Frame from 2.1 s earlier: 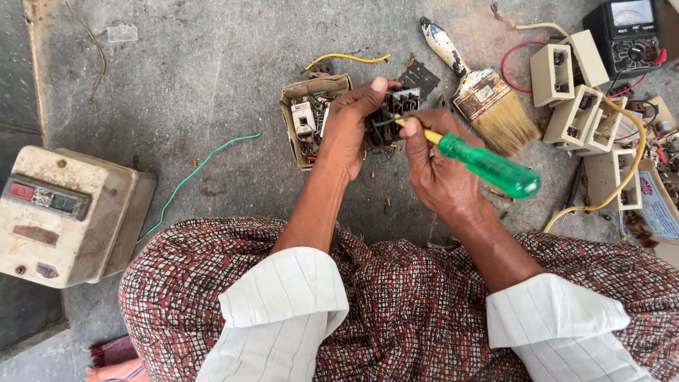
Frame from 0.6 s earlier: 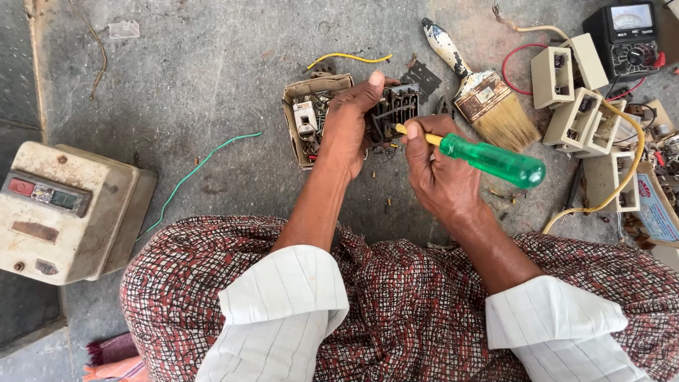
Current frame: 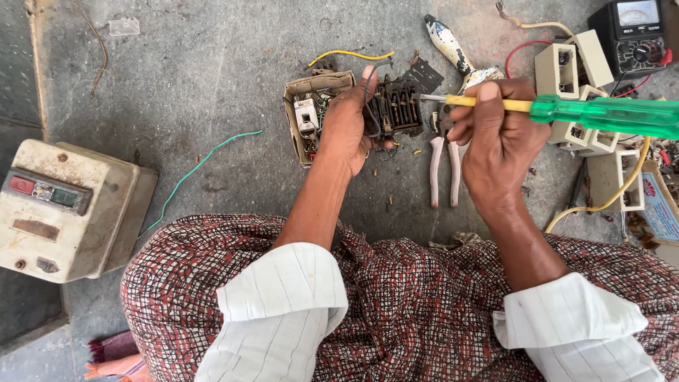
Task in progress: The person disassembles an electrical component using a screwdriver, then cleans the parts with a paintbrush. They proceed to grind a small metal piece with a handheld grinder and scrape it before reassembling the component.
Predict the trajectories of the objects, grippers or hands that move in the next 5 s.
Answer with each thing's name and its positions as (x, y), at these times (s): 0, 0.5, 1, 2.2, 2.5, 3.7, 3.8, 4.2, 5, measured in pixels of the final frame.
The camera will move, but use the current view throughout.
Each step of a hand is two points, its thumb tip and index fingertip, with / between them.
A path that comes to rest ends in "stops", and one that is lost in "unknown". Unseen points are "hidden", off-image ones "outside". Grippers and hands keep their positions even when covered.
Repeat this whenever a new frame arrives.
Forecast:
green-handled screwdriver: (547, 109) (536, 114) (496, 126) (484, 125) (517, 114) (500, 118) (508, 116) (499, 121) (495, 116)
left hand: (369, 69)/(384, 87) (371, 66)/(387, 90) (377, 69)/(391, 91) (387, 73)/(395, 95) (382, 71)/(395, 93) (387, 74)/(394, 95) (382, 71)/(391, 91) stops
right hand: (488, 89)/(472, 97) (475, 94)/(465, 100) (441, 107)/(440, 116) (436, 111)/(433, 124) (461, 100)/(455, 112) (445, 106)/(441, 118) (452, 107)/(447, 120) (447, 107)/(445, 118) (440, 108)/(441, 118)

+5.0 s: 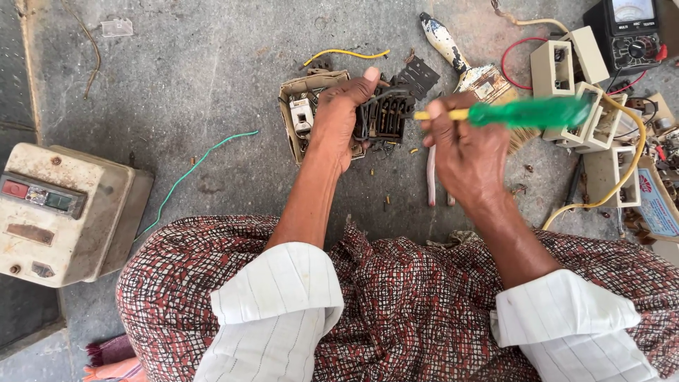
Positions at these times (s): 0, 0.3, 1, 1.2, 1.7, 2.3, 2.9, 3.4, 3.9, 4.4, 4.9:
green-handled screwdriver: hidden hidden hidden hidden hidden hidden (548, 97) hidden (565, 72) (452, 126) (424, 157)
black contactor block with wires: (384, 116) (383, 117) (384, 115) (384, 114) (384, 113) (383, 116) (382, 107) (386, 111) (381, 108) (382, 102) (382, 97)
left hand: (374, 69)/(385, 89) (372, 69)/(383, 89) (374, 70)/(383, 88) (373, 69)/(382, 88) (373, 69)/(382, 87) (374, 69)/(382, 89) (360, 66)/(375, 86) (366, 65)/(377, 89) (360, 68)/(374, 83) (351, 67)/(366, 82) (351, 66)/(367, 75)
right hand: (433, 106)/(434, 116) (430, 108)/(431, 119) (435, 107)/(440, 115) (434, 110)/(439, 120) (429, 111)/(431, 125) (429, 113)/(434, 121) (495, 85)/(468, 92) (465, 99)/(457, 96) (502, 77)/(485, 99) (437, 150)/(448, 151) (461, 111)/(496, 54)

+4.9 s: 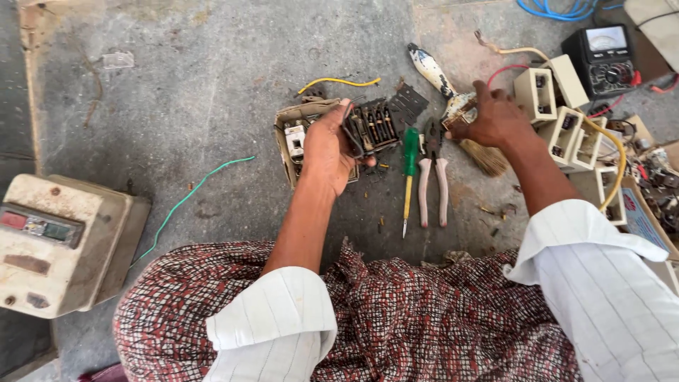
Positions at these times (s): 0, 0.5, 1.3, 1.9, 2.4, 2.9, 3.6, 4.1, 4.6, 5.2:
wide paintbrush with worn white handle: (460, 114) (538, 68) (455, 115) (473, 96) (459, 101) (487, 93) (439, 108) (458, 109) (474, 102) (458, 104)
black contactor block with wires: (371, 126) (363, 123) (354, 129) (349, 125) (351, 130) (357, 146) (344, 136) (348, 129) (360, 128) (349, 126)
left hand: (341, 99)/(357, 106) (333, 94)/(355, 99) (332, 99)/(349, 98) (329, 96)/(345, 96) (327, 97)/(345, 96) (351, 104)/(367, 108) (336, 93)/(355, 97) (329, 98)/(346, 99) (334, 96)/(354, 98) (324, 99)/(342, 100)
right hand: (447, 135)/(478, 83) (543, 70)/(574, 38) (443, 128)/(454, 111) (444, 125)/(453, 111) (457, 116)/(467, 105) (474, 108)/(482, 88) (439, 124)/(451, 109) (452, 119)/(461, 107) (454, 119)/(461, 111) (448, 117)/(454, 110)

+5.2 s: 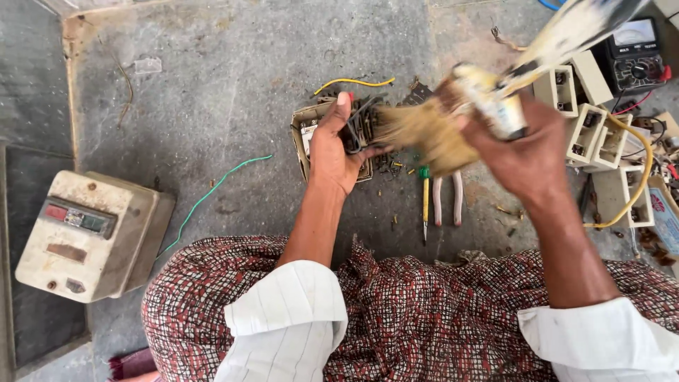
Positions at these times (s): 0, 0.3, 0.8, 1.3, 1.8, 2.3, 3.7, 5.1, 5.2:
wide paintbrush with worn white handle: (477, 103) (454, 115) (479, 102) (528, 88) (500, 122) stops
black contactor block with wires: (366, 124) (365, 125) (354, 125) (370, 121) (369, 116) (353, 99) (340, 96) (379, 140) (377, 138)
flat black slotted cover plate: (419, 93) (419, 93) (419, 93) (419, 93) (419, 93) (419, 93) (423, 95) (440, 138) (437, 139)
left hand: (342, 97)/(360, 98) (344, 95)/(361, 92) (337, 91)/(354, 93) (340, 98)/(360, 99) (350, 91)/(365, 93) (334, 71)/(343, 74) (321, 65)/(329, 73) (373, 116)/(371, 118) (367, 120)/(365, 117)
right hand: (468, 115)/(475, 107) (455, 130)/(462, 113) (469, 119)/(477, 86) (514, 101)/(520, 83) (501, 116)/(523, 107) (454, 124)/(464, 103) (424, 116)/(442, 95) (449, 143)/(445, 133) (445, 145)/(437, 140)

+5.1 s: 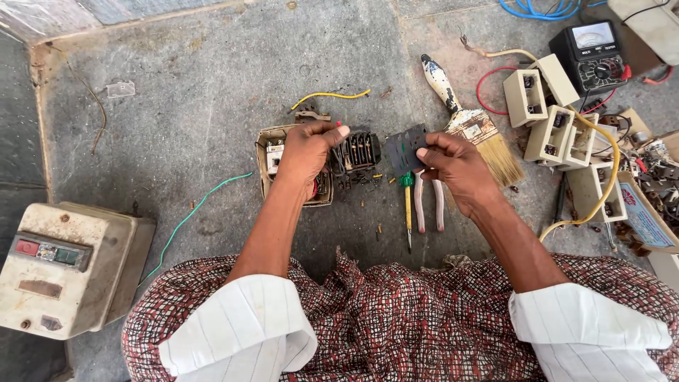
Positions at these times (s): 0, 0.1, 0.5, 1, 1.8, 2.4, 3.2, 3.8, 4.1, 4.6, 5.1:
wide paintbrush with worn white handle: (471, 126) (471, 126) (471, 126) (471, 126) (466, 135) (487, 64) (400, 69) (456, 22) (468, 45) (490, 37) (433, 54)
flat black slotted cover plate: (407, 150) (404, 152) (401, 151) (428, 133) (416, 115) (314, 72) (302, 66) (305, 88) (298, 85) (297, 84) (285, 89)
left hand: (347, 130)/(346, 131) (342, 134)/(340, 131) (325, 117)/(329, 130) (419, 155)/(399, 134) (395, 104)/(396, 97) (280, 47)/(319, 28) (274, 52)/(310, 28) (288, 63)/(324, 45) (277, 66)/(321, 41) (259, 62)/(308, 41) (263, 71)/(307, 51)
right hand: (424, 151)/(419, 142) (419, 154)/(412, 149) (416, 152)/(408, 149) (442, 139)/(435, 133) (449, 156)/(504, 117) (470, 82)/(485, 55) (397, 104)/(414, 52) (429, 57)/(454, 34) (443, 81)/(468, 43) (443, 89)/(471, 50) (419, 83)/(443, 62)

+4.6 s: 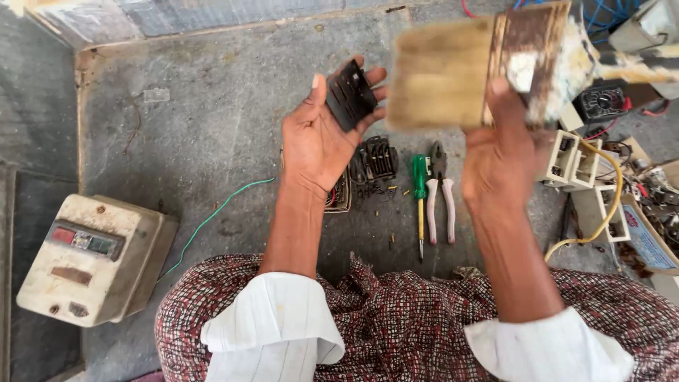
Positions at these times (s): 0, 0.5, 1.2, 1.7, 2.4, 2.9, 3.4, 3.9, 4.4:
wide paintbrush with worn white handle: (527, 66) (468, 78) (495, 74) (515, 95) (508, 99) (451, 97) (417, 109) (421, 124) (468, 111)
flat black slotted cover plate: (351, 95) (339, 100) (346, 104) (350, 112) (350, 102) (333, 104) (338, 103) (343, 101) (345, 102)
left hand: (314, 74)/(356, 60) (315, 83)/(354, 68) (318, 84)/(352, 67) (341, 89)/(356, 70) (346, 95)/(337, 68) (315, 75)/(346, 72) (308, 76)/(356, 74) (299, 75)/(354, 71) (303, 61)/(358, 52)
right hand: (480, 108)/(506, 76) (452, 102)/(474, 86) (461, 110)/(480, 95) (489, 114)/(514, 83) (486, 117)/(507, 90) (423, 125)/(452, 97) (408, 138)/(428, 102) (413, 150)/(432, 118) (462, 135)/(480, 92)

